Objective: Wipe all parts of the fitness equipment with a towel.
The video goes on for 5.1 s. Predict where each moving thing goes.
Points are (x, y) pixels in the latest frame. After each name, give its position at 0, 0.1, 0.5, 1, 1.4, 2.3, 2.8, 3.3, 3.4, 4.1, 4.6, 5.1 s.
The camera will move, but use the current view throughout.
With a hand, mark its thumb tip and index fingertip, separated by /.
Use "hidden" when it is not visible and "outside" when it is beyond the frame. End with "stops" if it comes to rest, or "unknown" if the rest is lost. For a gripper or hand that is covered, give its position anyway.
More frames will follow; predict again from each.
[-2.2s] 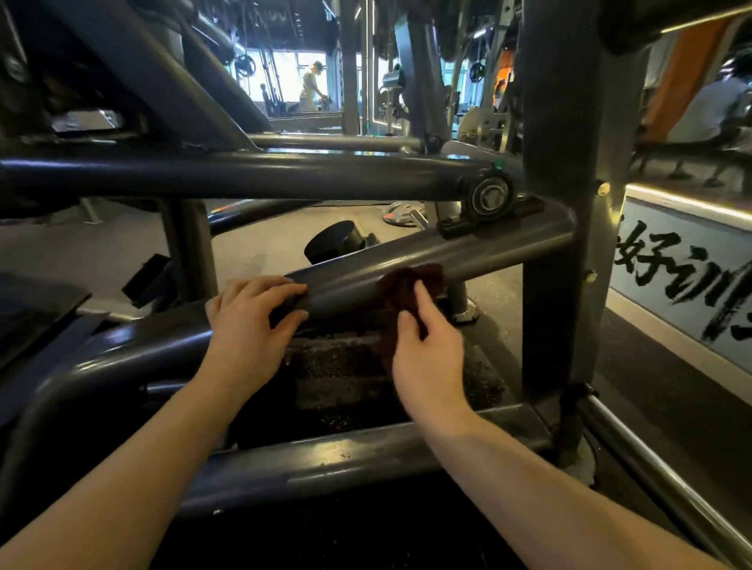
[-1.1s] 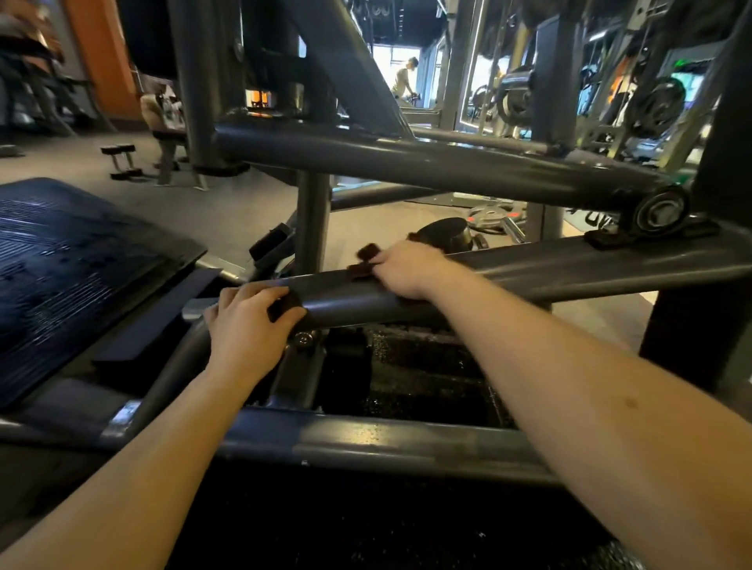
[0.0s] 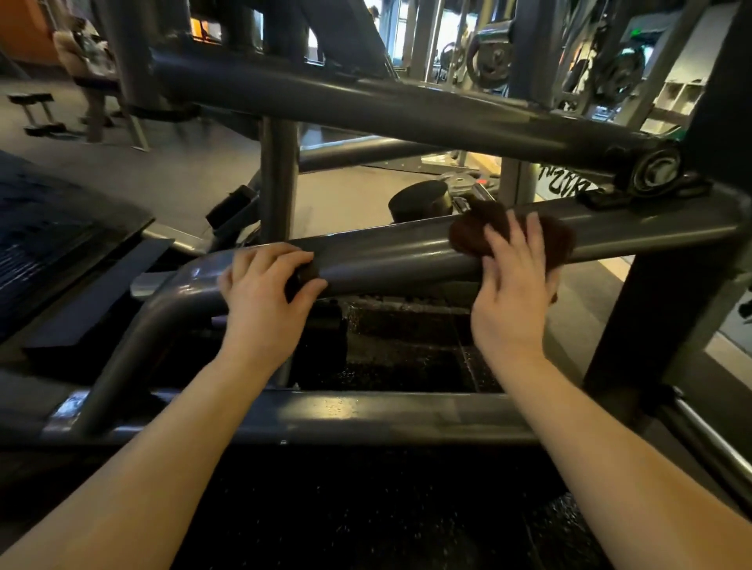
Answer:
dark red towel: (508, 233) (472, 246) (539, 246) (575, 250) (679, 246) outside outside (618, 436) (601, 442) (614, 468) (743, 456) (710, 428)
left hand: (315, 283)/(309, 252) (324, 281)/(318, 250) (382, 277)/(372, 243) (513, 249)/(521, 215) (581, 245)/(592, 207) (688, 267)/(711, 202) (633, 291)/(676, 224) (575, 392)/(567, 371) (563, 410)/(551, 406) (580, 450)/(583, 449) (731, 474)/(732, 470) (746, 486)/(716, 467)
right hand: (491, 259)/(487, 227) (458, 277)/(452, 238) (523, 271)/(533, 228) (572, 260)/(597, 231) (680, 249)/(710, 225) outside (743, 292)/outside (638, 434)/(628, 419) (613, 442)/(606, 431) (625, 444)/(607, 434) outside/(736, 441) (715, 431)/(704, 432)

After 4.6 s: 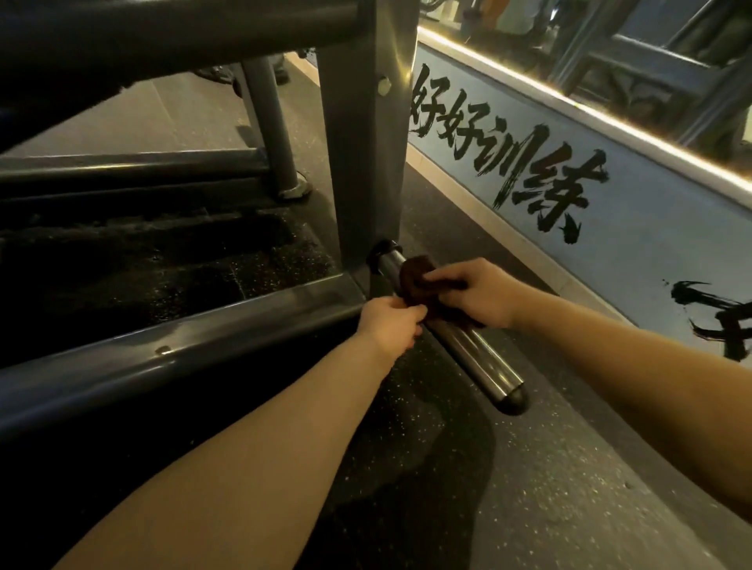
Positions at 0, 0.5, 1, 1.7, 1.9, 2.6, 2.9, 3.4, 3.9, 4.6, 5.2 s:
dark red towel: (425, 288) (411, 271) (424, 279) (475, 342) (421, 283) (397, 284) (396, 275) (453, 342) (432, 311) (358, 367) (126, 457)
left hand: (419, 307)/(416, 304) (433, 313)/(417, 305) (434, 323)/(424, 304) (428, 324)/(419, 313) (411, 313)/(408, 310) (380, 279)/(374, 272) (402, 268)/(386, 267) (469, 341)/(453, 333) (450, 308)/(432, 298) (365, 336)/(351, 338) (125, 388)/(138, 400)
right hand: (442, 287)/(421, 276) (412, 272)/(410, 276) (428, 278)/(425, 291) (480, 346)/(472, 341) (422, 286)/(424, 288) (435, 286)/(409, 268) (452, 301)/(435, 296) (473, 311)/(450, 306) (477, 309)/(459, 313) (407, 306)/(381, 285) (132, 425)/(132, 428)

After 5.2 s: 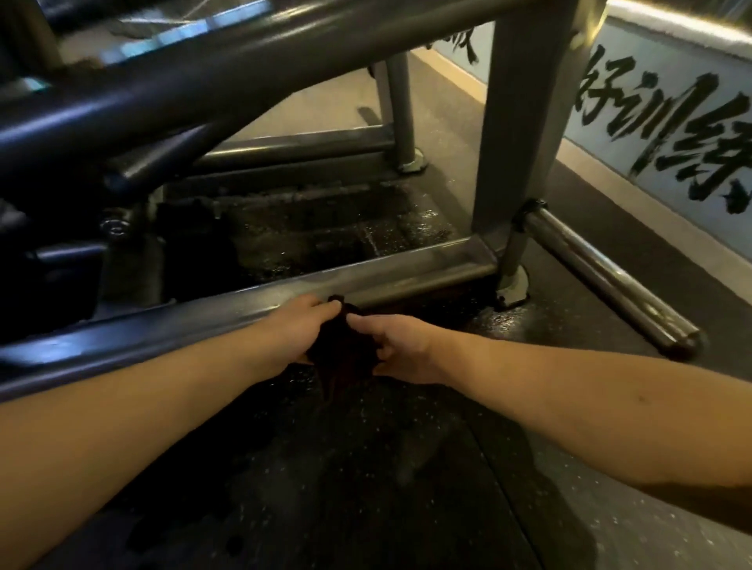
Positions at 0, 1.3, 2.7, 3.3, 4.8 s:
dark red towel: (342, 350) (286, 375) (327, 349) (329, 348) (355, 337)
left hand: (340, 300)/(346, 312) (291, 325)/(285, 335) (288, 337)/(306, 339) (297, 329)/(314, 337) (337, 310)/(325, 316)
right hand: (350, 325)/(342, 331) (310, 370)/(301, 364) (345, 328)/(329, 302) (341, 319)/(330, 292) (369, 320)/(371, 320)

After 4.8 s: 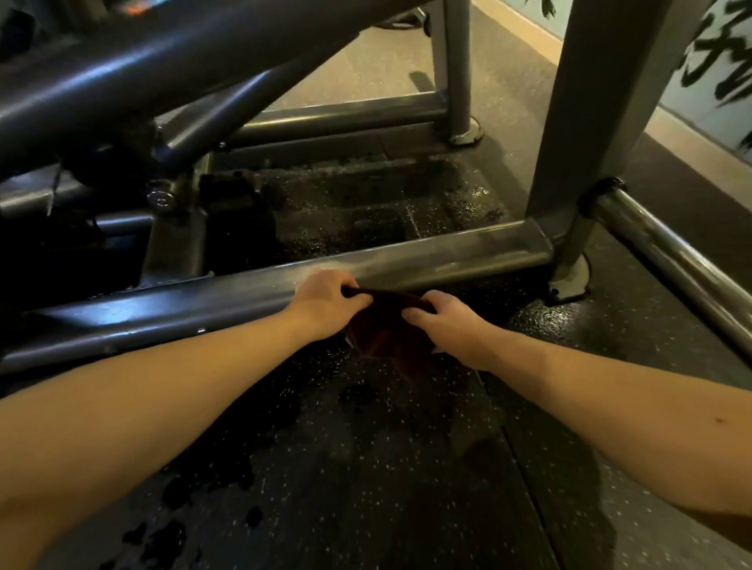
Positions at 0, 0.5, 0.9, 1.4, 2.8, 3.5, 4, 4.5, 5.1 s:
dark red towel: (387, 326) (446, 289) (518, 218) (486, 249) (512, 235) (502, 269) (514, 263) (491, 267) (485, 232)
left hand: (370, 295)/(356, 301) (421, 266)/(421, 259) (403, 276)/(392, 256) (381, 286)/(370, 254) stops
right hand: (403, 309)/(405, 309) (462, 276)/(454, 274) (505, 218)/(508, 220) (463, 258)/(462, 245) (491, 237)/(498, 221) (472, 265)/(492, 253) (505, 246)/(527, 248) (468, 249)/(507, 252) (458, 241)/(463, 224)

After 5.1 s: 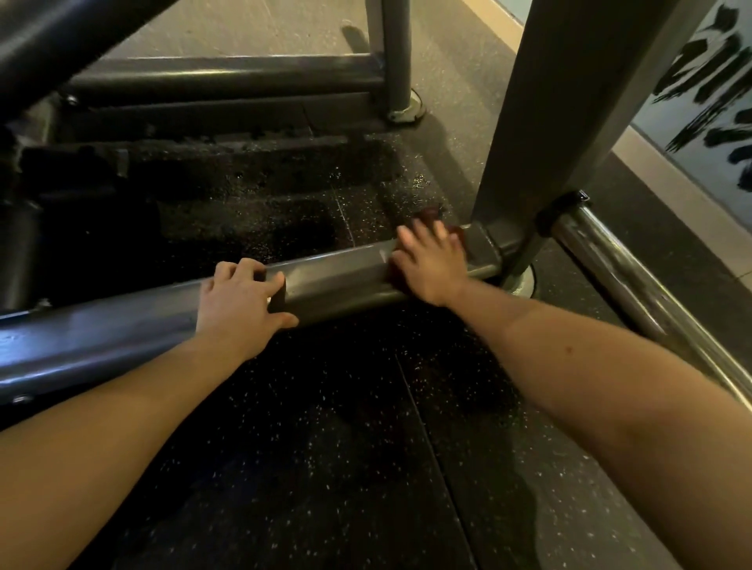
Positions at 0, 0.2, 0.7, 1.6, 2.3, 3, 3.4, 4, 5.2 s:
dark red towel: (425, 241) (434, 237) (436, 246) (346, 272) (303, 290) (252, 296) (154, 311) (245, 294) (93, 335)
left hand: (298, 316)/(282, 272) (298, 315)/(282, 271) (297, 313)/(282, 270) (142, 345)/(129, 298) (96, 358)/(78, 310) (70, 362)/(66, 308) (33, 372)/outside (16, 380)/outside (15, 382)/outside
right hand: (394, 253)/(400, 229) (403, 242)/(403, 235) (403, 240)/(418, 227) (327, 284)/(331, 254) (277, 306)/(288, 272) (238, 312)/(242, 273) (127, 285)/(143, 285) (242, 323)/(233, 278) (114, 377)/(69, 311)

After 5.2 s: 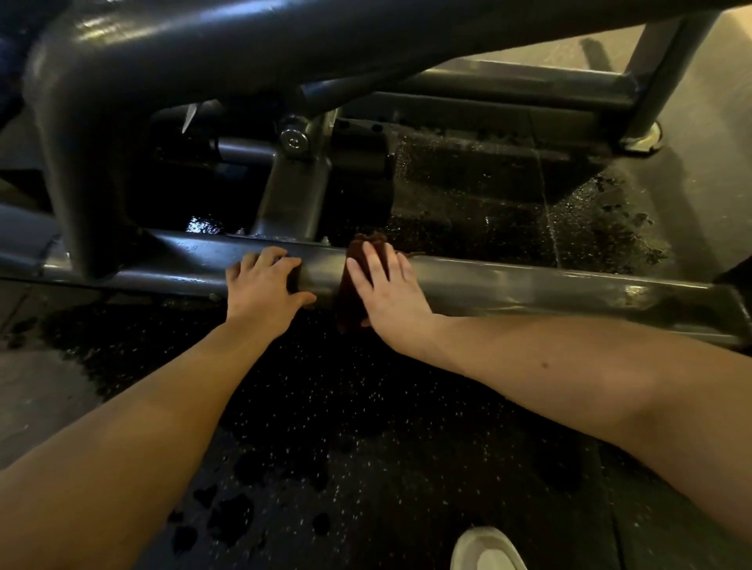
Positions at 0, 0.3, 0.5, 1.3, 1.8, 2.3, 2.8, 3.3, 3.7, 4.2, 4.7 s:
dark red towel: (362, 277) (315, 269) (332, 276) (283, 272) (278, 327) (271, 321) (269, 276) (252, 253) (199, 247) (179, 238) (257, 275)
left hand: (311, 293)/(294, 256) (269, 295)/(248, 263) (261, 290)/(239, 262) (241, 288)/(228, 254) (246, 314)/(250, 321) (258, 312)/(263, 307) (240, 266)/(227, 255) (282, 279)/(270, 248) (220, 262)/(209, 244) (200, 247)/(188, 234) (282, 286)/(267, 270)
right hand: (363, 314)/(355, 254) (319, 309)/(305, 246) (336, 313)/(322, 254) (283, 296)/(273, 255) (287, 307)/(281, 316) (277, 307)/(285, 286) (314, 279)/(303, 258) (316, 279)/(300, 259) (313, 285)/(300, 259) (313, 284)/(300, 255) (321, 290)/(301, 256)

